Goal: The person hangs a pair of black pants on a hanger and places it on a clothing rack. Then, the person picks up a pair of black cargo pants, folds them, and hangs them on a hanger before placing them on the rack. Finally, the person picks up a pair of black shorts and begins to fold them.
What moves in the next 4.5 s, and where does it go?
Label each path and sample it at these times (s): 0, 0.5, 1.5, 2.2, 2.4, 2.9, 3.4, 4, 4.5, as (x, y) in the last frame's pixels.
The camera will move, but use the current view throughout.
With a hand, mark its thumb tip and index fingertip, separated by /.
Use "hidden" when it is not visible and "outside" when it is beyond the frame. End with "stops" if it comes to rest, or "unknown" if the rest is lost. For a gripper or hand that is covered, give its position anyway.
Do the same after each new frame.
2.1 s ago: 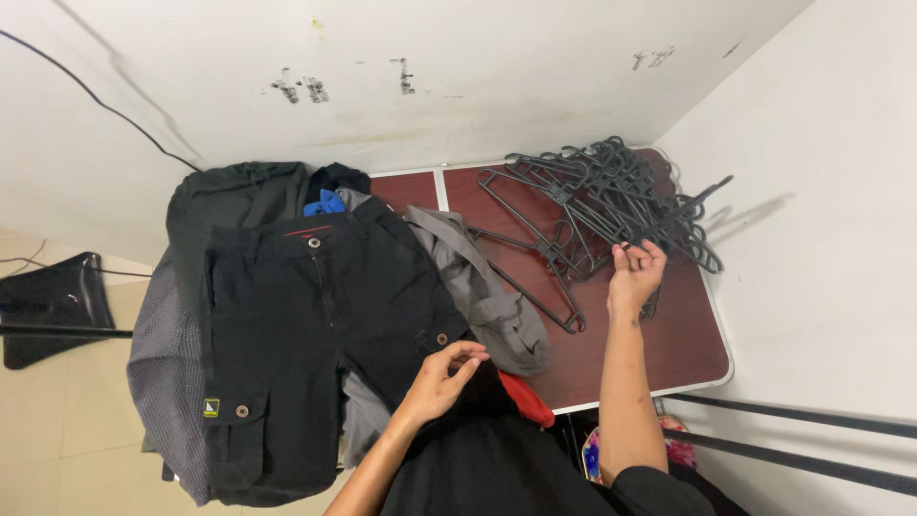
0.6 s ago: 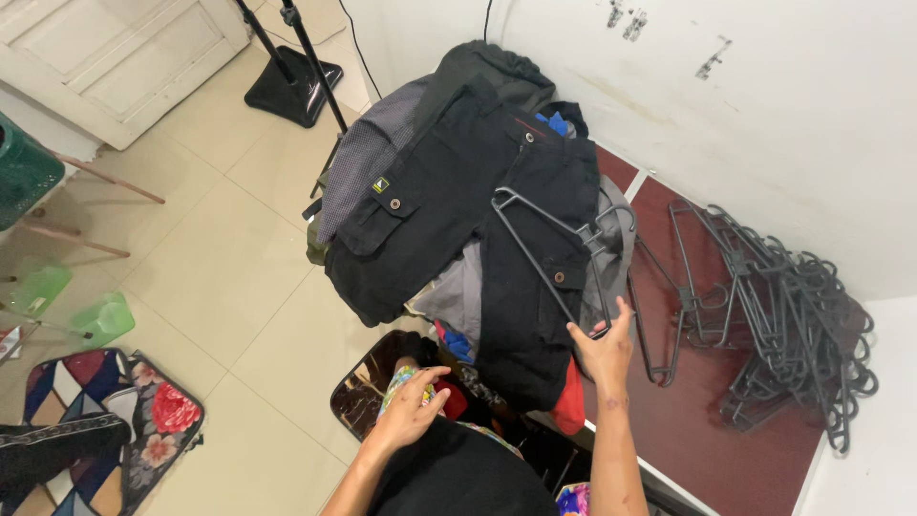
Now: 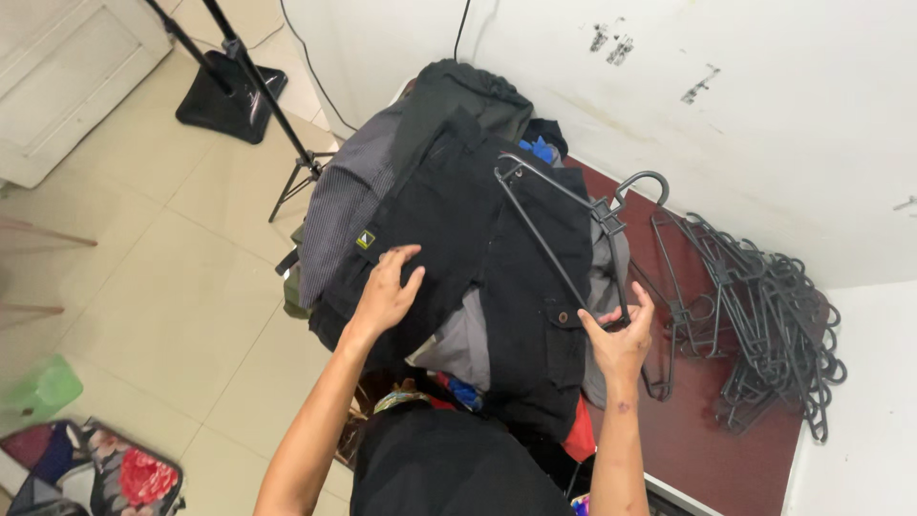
dark gray plastic hanger: (576, 232) (560, 195) (582, 205) (562, 175) (547, 164) (549, 135) (547, 143) stops
left hand: (422, 270)/(416, 247) (444, 133)/(433, 123) (483, 180)/(481, 162) (470, 158)/(466, 140) (464, 146)/(459, 131) (496, 144)/(503, 87) (489, 140)/(490, 104) (495, 132)/(487, 113) (492, 123)/(487, 94)
right hand: (582, 312)/(634, 283) (566, 269)/(619, 237) (599, 279)/(657, 235) (581, 244)/(637, 207) (568, 228)/(615, 195) (580, 189)/(630, 154) (582, 206)/(617, 193) (634, 197)/(623, 197) (631, 192)/(622, 184)

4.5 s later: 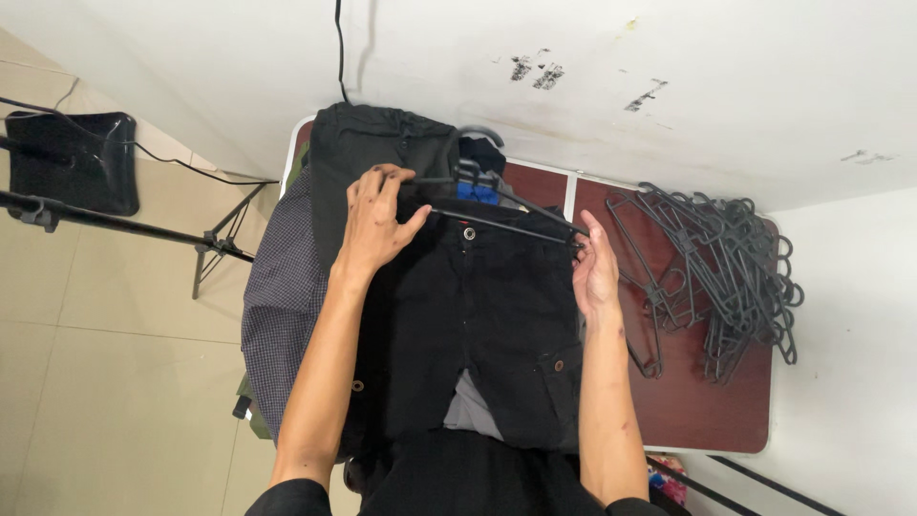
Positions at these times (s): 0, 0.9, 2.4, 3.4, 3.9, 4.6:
dark gray plastic hanger: (484, 205) (436, 223) (437, 217) (431, 229) (425, 226) (424, 241)
black cargo shorts: (466, 330) (466, 356) stops
left hand: (425, 209)/(408, 176) (492, 291)/(519, 266) (506, 273)/(534, 254) (538, 289)/(577, 259) (527, 266)/(560, 233) (506, 281)/(534, 256)
right hand: (596, 230)/(581, 214) (547, 299)/(540, 266) (553, 281)/(547, 256) (568, 265)/(587, 249) (573, 277)/(562, 257) (541, 280)/(552, 257)

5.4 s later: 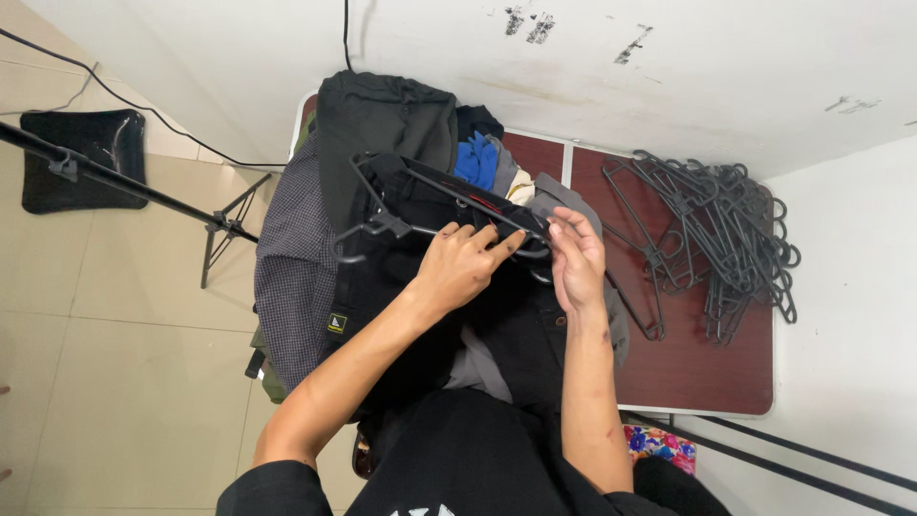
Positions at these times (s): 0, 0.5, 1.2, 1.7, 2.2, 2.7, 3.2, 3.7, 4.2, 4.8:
dark gray plastic hanger: (430, 209) (425, 201) (421, 198) (423, 204) (427, 209) (425, 201) (437, 202) (429, 198) (425, 197) (417, 195)
left hand: (495, 252)/(522, 230) (503, 237)/(505, 204) (491, 247)/(512, 228) (490, 247)/(510, 224) (489, 254)/(515, 233) (487, 251)/(515, 230) (494, 252)/(522, 232) (492, 233)/(516, 209) (495, 225)/(515, 204) (492, 223)/(510, 200)
right hand: (554, 229)/(558, 210) (561, 223)/(552, 214) (536, 233)/(546, 212) (536, 242)/(549, 212) (533, 250)/(532, 221) (528, 245)/(533, 223) (535, 249)/(538, 222) (537, 218)/(546, 201) (530, 213)/(551, 213) (526, 216)/(554, 218)

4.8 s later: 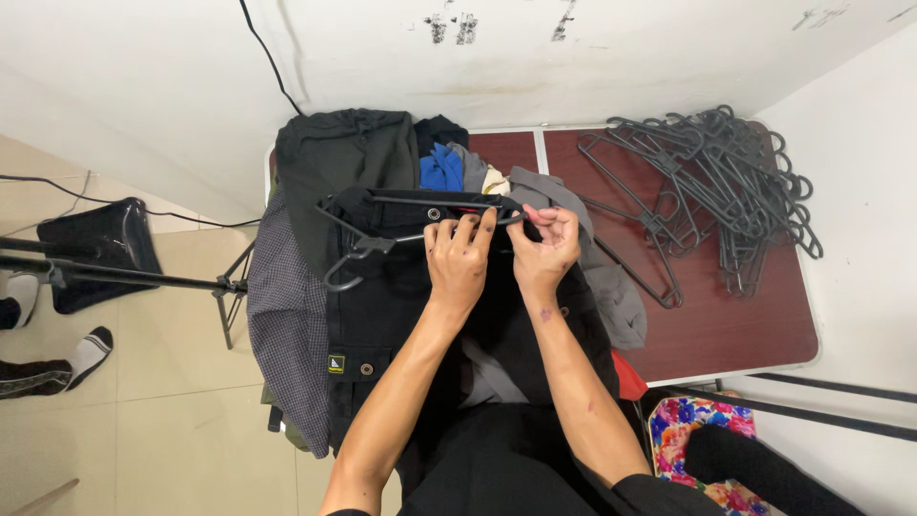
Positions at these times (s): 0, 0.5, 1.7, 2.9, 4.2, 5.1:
dark gray plastic hanger: (404, 221) (407, 222) (434, 228) outside outside outside
black cargo shorts: (461, 318) (465, 322) (475, 331) (769, 474) outside outside
left hand: (481, 230)/(492, 205) (484, 229)/(494, 204) (414, 336)/(395, 323) (658, 355)/(684, 334) (658, 412)/(667, 397) outside
right hand: (513, 215)/(540, 211) (516, 217)/(545, 215) (510, 245)/(536, 220) outside outside outside

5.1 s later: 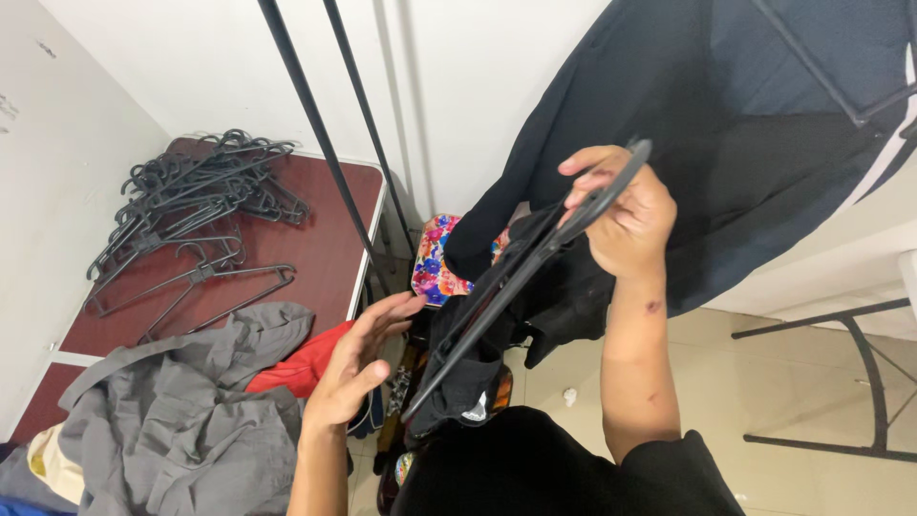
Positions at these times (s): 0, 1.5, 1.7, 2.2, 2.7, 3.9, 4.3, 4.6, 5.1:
dark gray plastic hanger: (537, 261) (584, 199) (580, 211) (677, 191) (843, 183) (686, 150) (724, 112) (740, 43) outside
black cargo shorts: (509, 315) (528, 284) (529, 285) (552, 275) (614, 253) (598, 238) (628, 198) (640, 163) (675, 76)
left hand: (403, 374)/(409, 307) (503, 262)/(482, 223) (454, 198)/(425, 147) (474, 205)/(468, 177) (450, 239)/(434, 217) (637, 128)/(617, 105) (674, 65)/(652, 41) outside outside
right hand: (574, 194)/(588, 178) (639, 253)/(678, 210) (670, 258)/(706, 218) (774, 225)/(806, 217) (911, 210)/outside (792, 173)/(789, 180) (818, 177)/(898, 140) (866, 168)/(908, 141) outside

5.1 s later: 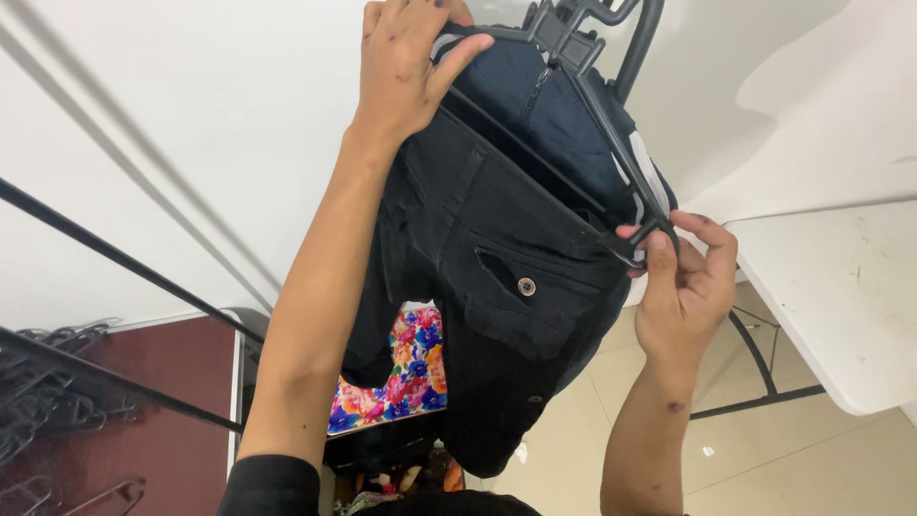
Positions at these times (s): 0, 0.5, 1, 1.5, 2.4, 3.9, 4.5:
dark gray plastic hanger: (552, 100) (546, 86) (593, 147) stops
black cargo shorts: (466, 265) (471, 245) (484, 251) (493, 254) (493, 242) (499, 253) (493, 254)
left hand: (484, 45)/(461, 30) (485, 36)/(464, 24) (487, 206)/(457, 150) (511, 373)/(492, 341) (438, 286)/(402, 259) (408, 248)/(387, 224) (355, 246)/(323, 224)
right hand: (661, 233)/(678, 219) (638, 201)/(654, 190) (587, 291)/(653, 256) (578, 330)/(639, 312) (576, 338)/(618, 328) (591, 342)/(627, 333) (587, 340)/(621, 330)

